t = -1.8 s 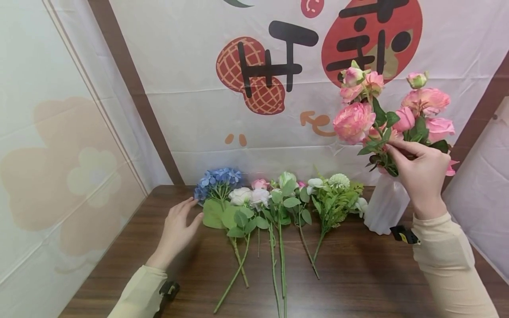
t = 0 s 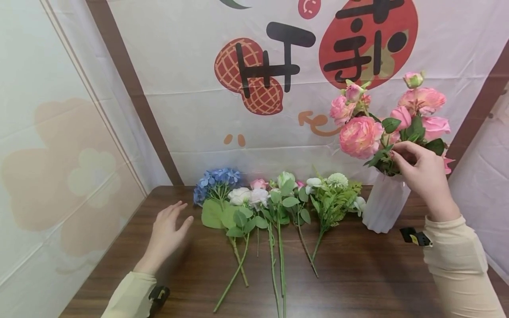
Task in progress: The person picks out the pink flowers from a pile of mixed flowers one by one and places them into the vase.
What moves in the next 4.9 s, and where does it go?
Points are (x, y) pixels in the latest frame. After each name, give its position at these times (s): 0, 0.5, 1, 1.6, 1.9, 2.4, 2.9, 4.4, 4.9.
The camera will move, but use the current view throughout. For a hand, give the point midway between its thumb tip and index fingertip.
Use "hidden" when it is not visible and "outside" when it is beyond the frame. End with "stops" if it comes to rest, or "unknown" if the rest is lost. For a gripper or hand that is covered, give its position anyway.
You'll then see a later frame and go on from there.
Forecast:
pink peony stem with buds: (363, 135) (363, 135) (364, 139) (376, 122) (379, 119) (379, 117) (374, 118) (381, 116) (382, 115)

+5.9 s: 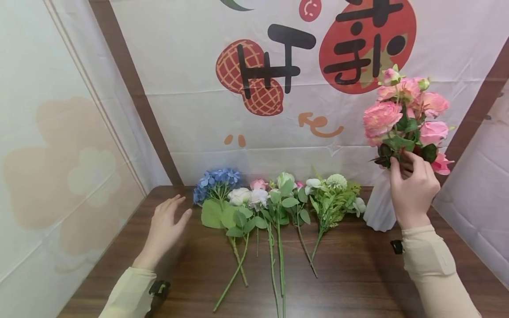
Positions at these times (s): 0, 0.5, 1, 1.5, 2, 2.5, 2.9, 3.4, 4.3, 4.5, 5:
left hand: (178, 204) (194, 191) (208, 183) (220, 179) (237, 184) (252, 197) (259, 209) (251, 213) (250, 206) (251, 204) (248, 192)
right hand: (387, 154) (388, 162) (353, 168) (335, 173) (326, 171) (324, 167) (325, 167) stops

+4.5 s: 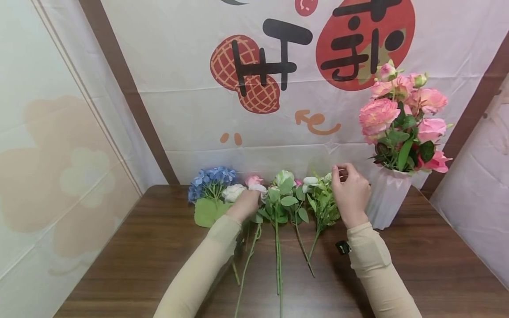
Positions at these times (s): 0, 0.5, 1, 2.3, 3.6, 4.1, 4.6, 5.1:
light pink rose: (254, 180) (254, 180) (256, 179) (256, 174) (246, 157) (247, 152) (244, 148) (250, 148)
left hand: (248, 203) (244, 191) (240, 191) (243, 194) (241, 176) (245, 169) (246, 164) (256, 163)
right hand: (325, 166) (325, 165) (324, 166) (325, 166) (321, 168) (310, 170) (301, 173) (283, 180)

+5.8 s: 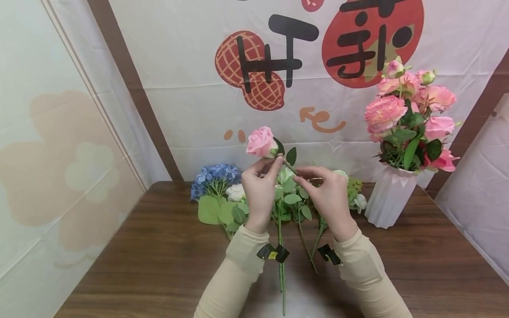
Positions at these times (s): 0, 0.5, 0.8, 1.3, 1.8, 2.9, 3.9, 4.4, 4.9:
light pink rose: (263, 144) (265, 148) (264, 148) (273, 143) (287, 134) (322, 116) (349, 104) (376, 97) (412, 89)
left hand: (272, 156) (276, 160) (276, 160) (266, 163) (248, 169) (204, 180) (191, 184) (185, 187) (184, 187)
right hand: (284, 174) (290, 171) (292, 170) (300, 165) (316, 153) (350, 138) (368, 130) (382, 131) (400, 130)

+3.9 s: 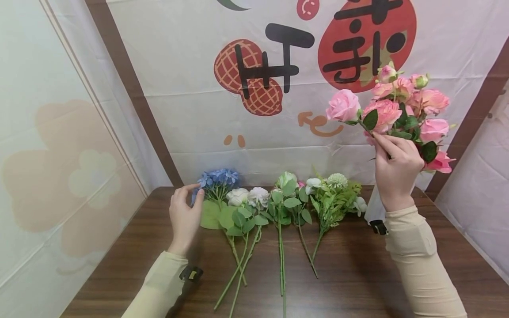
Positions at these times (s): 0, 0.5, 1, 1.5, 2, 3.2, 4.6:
light pink rose: (344, 108) (370, 101) (405, 92) (465, 83) (450, 83) (433, 88) (448, 91)
right hand: (364, 133) (377, 133) (395, 132) (419, 128) (415, 128) (412, 125) (424, 118)

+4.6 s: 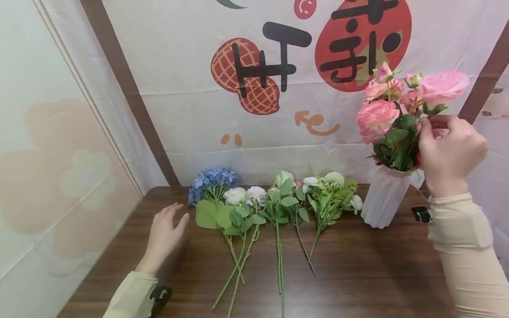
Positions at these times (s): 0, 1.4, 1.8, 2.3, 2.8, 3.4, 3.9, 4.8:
light pink rose: (442, 90) (420, 108) (414, 113) (410, 120) (400, 139) stops
left hand: (175, 209) (166, 211) (165, 210) (165, 210) (165, 211) (162, 211) (173, 205) (209, 186)
right hand: (419, 117) (401, 136) (399, 139) (395, 144) (387, 162) (384, 162) (387, 160) (338, 173)

